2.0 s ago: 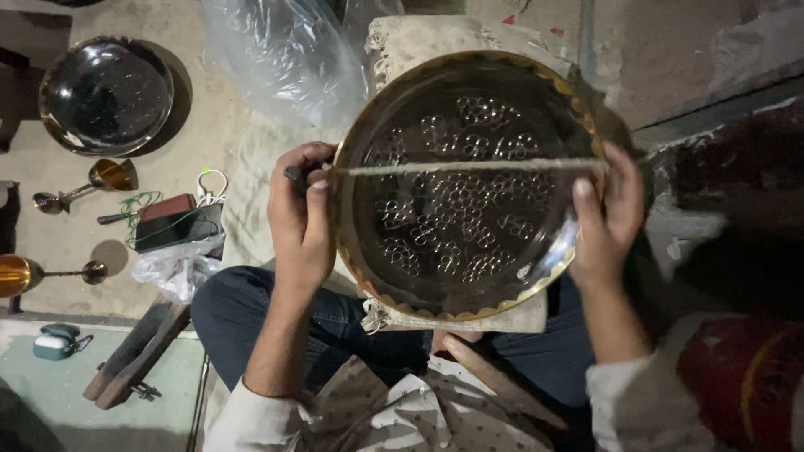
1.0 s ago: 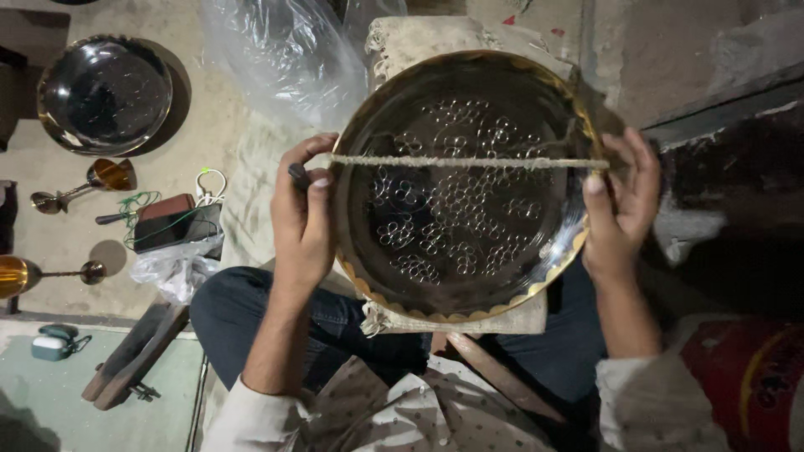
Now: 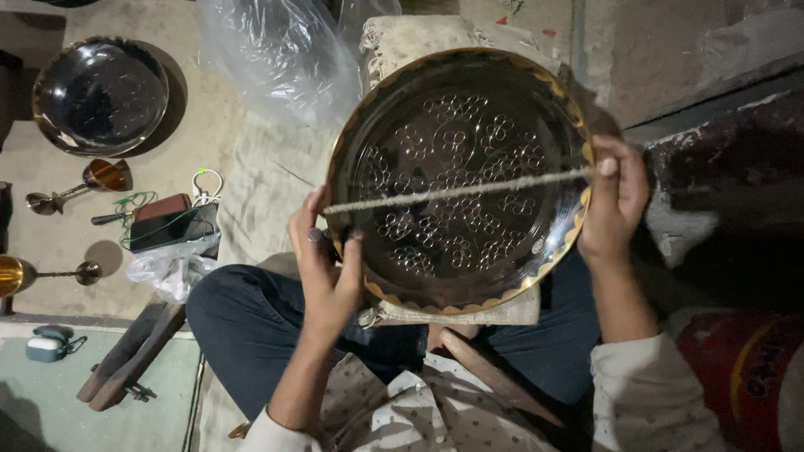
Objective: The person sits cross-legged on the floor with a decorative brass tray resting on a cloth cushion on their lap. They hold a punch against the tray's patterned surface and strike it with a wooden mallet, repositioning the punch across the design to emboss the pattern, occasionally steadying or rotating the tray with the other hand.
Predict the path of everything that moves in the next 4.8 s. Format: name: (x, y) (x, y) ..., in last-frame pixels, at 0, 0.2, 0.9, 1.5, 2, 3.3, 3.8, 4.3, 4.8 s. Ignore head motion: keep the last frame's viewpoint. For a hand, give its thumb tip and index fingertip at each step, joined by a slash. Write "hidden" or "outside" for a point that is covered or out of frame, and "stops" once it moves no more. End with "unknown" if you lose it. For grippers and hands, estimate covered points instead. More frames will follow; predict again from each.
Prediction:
small metal punch: (323, 244) (311, 178) (316, 201) (317, 157) (318, 197) (314, 229) (418, 205) (436, 203) (439, 206)
flat wooden mallet: (501, 378) (501, 378) (501, 378) (501, 378) (501, 378) (536, 378) (597, 353) (640, 284) (559, 174)
length of beige rope: (459, 191) (457, 145) (460, 158) (457, 168) (454, 161) (460, 162) stops
left hand: (353, 234)/(320, 191) (338, 168)/(321, 124) (336, 198)/(315, 159) (344, 144)/(339, 104) (338, 164)/(324, 129) (320, 242)/(315, 206) (445, 233)/(424, 193) (451, 226)/(434, 182) (449, 227)/(435, 189)
right hand: (606, 152)/(593, 137) (584, 132)/(582, 107) (561, 140)/(568, 122) (574, 179)/(590, 157) (587, 150)/(585, 133) (557, 405)/(569, 380) (566, 378)/(579, 371) (581, 328)/(606, 306) (600, 222)/(624, 162)

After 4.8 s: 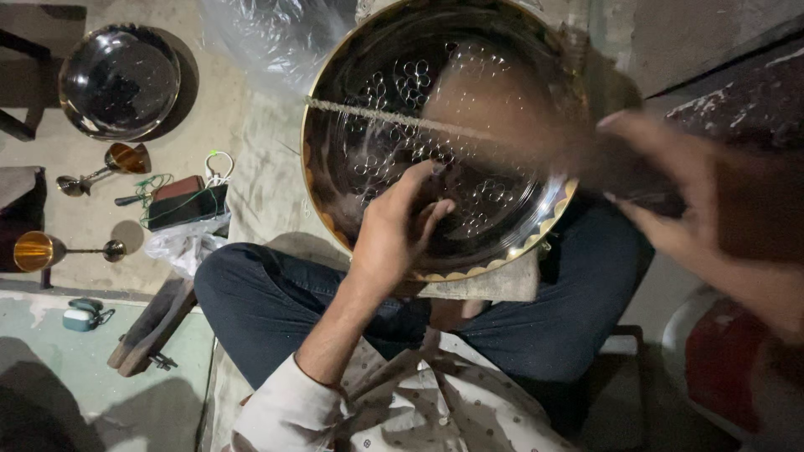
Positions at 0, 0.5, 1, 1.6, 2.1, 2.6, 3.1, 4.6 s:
small metal punch: (438, 182) (439, 181) (362, 195) (317, 200) (381, 200) (377, 209) (379, 208) (466, 182)
flat wooden mallet: (553, 141) (547, 134) (634, 182) (631, 251) (630, 250) (631, 250) (631, 246) (614, 207)
left hand: (448, 204)/(434, 164) (452, 206)/(436, 166) (392, 213)/(360, 177) (350, 221)/(320, 184) (405, 227)/(384, 184) (403, 231)/(380, 190) (404, 231)/(381, 190) (454, 208)/(474, 167)
right hand: (612, 198)/(639, 133) (587, 181)/(583, 119) (649, 246)/(673, 210) (598, 282)/(613, 259) (595, 277)/(612, 263) (598, 277)/(612, 267) (596, 277)/(614, 277) (577, 263)/(614, 207)

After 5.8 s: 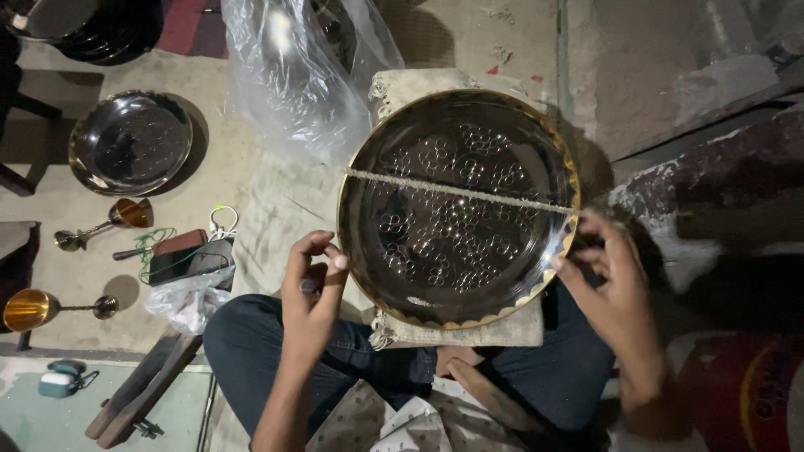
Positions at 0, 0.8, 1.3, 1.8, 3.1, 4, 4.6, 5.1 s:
small metal punch: (312, 284) (327, 207) (321, 193) (319, 212) hidden (316, 228) (299, 238) (298, 216)
length of beige rope: (462, 192) (458, 190) (457, 182) (462, 175) (458, 192) (452, 191) (465, 185) (465, 185)
left hand: (343, 261)/(331, 238) (355, 191)/(348, 156) (357, 172)/(348, 142) (342, 186)/(340, 160) unknown
right hand: (556, 263)/(587, 209) (572, 193)/(574, 172) (561, 164)/(554, 150) (607, 155)/(567, 154) (620, 215)/(607, 195) (574, 164)/(570, 141) (582, 263)/(588, 233) (553, 445)/(547, 421)

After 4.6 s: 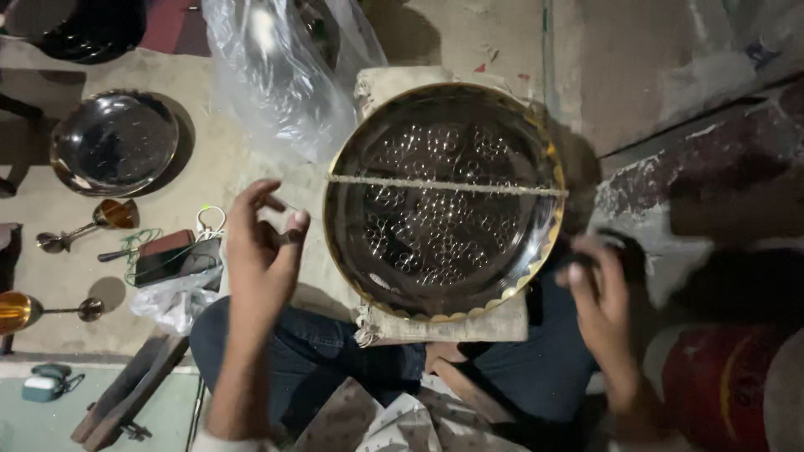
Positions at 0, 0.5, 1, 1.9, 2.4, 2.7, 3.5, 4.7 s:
small metal punch: (286, 237) (285, 216) (317, 230) (308, 153) (311, 150) (291, 176) (301, 270) (283, 234)
flat wooden mallet: (484, 401) (484, 401) (506, 423) (494, 414) (494, 410) (495, 414) stops
length of beige rope: (446, 186) (446, 186) (446, 186) (461, 154) (458, 147) (447, 158) (445, 188) (445, 188)
left hand: (299, 218)/(277, 188) (294, 231)/(287, 214) (337, 242)/(326, 208) (344, 153)/(343, 98) (349, 148)/(356, 112) (320, 142)/(313, 155) (320, 227)/(287, 184) (306, 204)/(297, 177)
right hand: (568, 258)/(573, 229) (542, 438)/(537, 415) (552, 450)/(546, 404) (533, 439)/(532, 392) (539, 442)/(537, 395) (547, 450)/(536, 398) (541, 244)/(556, 192) (574, 205)/(570, 180)

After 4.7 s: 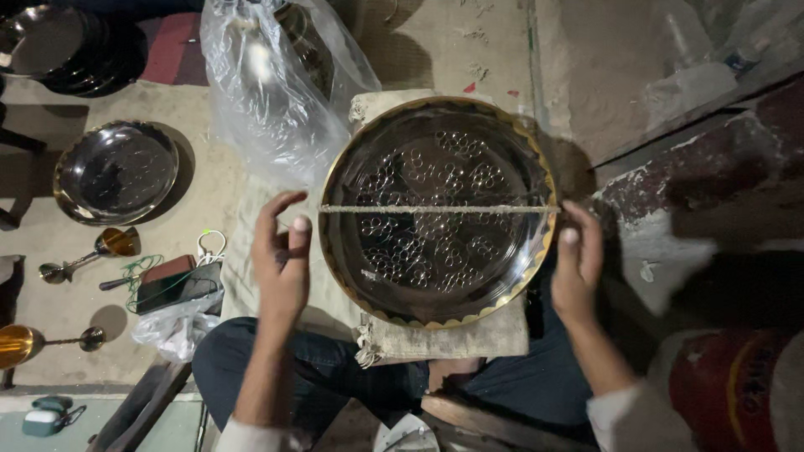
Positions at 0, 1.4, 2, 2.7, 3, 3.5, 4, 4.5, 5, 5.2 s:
small metal punch: (283, 255) (405, 227) (318, 267) (455, 258) (450, 260) (428, 254) (452, 263) (453, 264) (474, 283) (486, 294)
flat wooden mallet: (494, 429) (609, 352) (518, 418) (596, 300) (583, 231) (540, 221) (559, 265) (582, 290) (586, 304) (562, 343)
left hand: (305, 224)/(295, 198) (426, 249)/(412, 207) (337, 283)/(329, 259) (457, 287)/(461, 251) (453, 280)/(457, 244) (442, 272)/(425, 247) (456, 276)/(460, 245) (458, 287)/(463, 252) (460, 313)/(488, 273) (458, 315)/(494, 286)
right hand: (569, 214)/(562, 189) (575, 390)/(585, 364) (546, 418)/(561, 391) (588, 359)/(596, 331) (578, 300)/(592, 254) (597, 270)/(568, 207) (608, 305)/(606, 244) (582, 350)/(598, 302) (570, 365)/(589, 321) (569, 390)/(593, 350)

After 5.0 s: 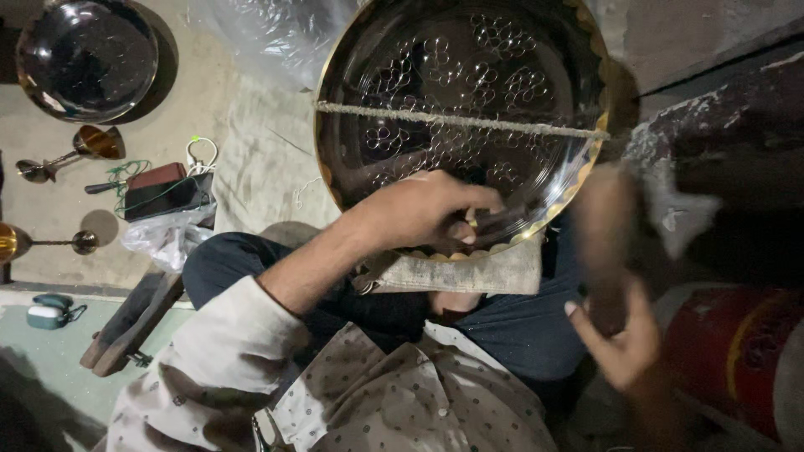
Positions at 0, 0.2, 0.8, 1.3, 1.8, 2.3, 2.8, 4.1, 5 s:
small metal punch: (486, 221) (497, 234) (493, 227) (493, 227) (445, 192) (416, 196) (437, 189) (412, 205) (483, 216)
flat wooden mallet: (605, 254) (571, 291) (597, 320) (616, 284) (572, 170) (539, 167) (566, 98) (513, 126) (601, 254)
left hand: (466, 252)/(503, 212) (464, 253)/(507, 227) (469, 252)/(506, 228) (454, 254)/(499, 218) (445, 217)/(451, 187) (439, 208)/(417, 185) (454, 212)/(435, 172) (442, 212)/(410, 200) (466, 242)/(501, 208)
right hand: (570, 311)/(598, 270) (564, 334)/(596, 299) (552, 349)/(601, 322) (552, 317)/(592, 289) (589, 234)/(607, 164) (590, 202)/(561, 126) (600, 190)/(591, 113) (586, 172)/(554, 98) (593, 296)/(620, 250)

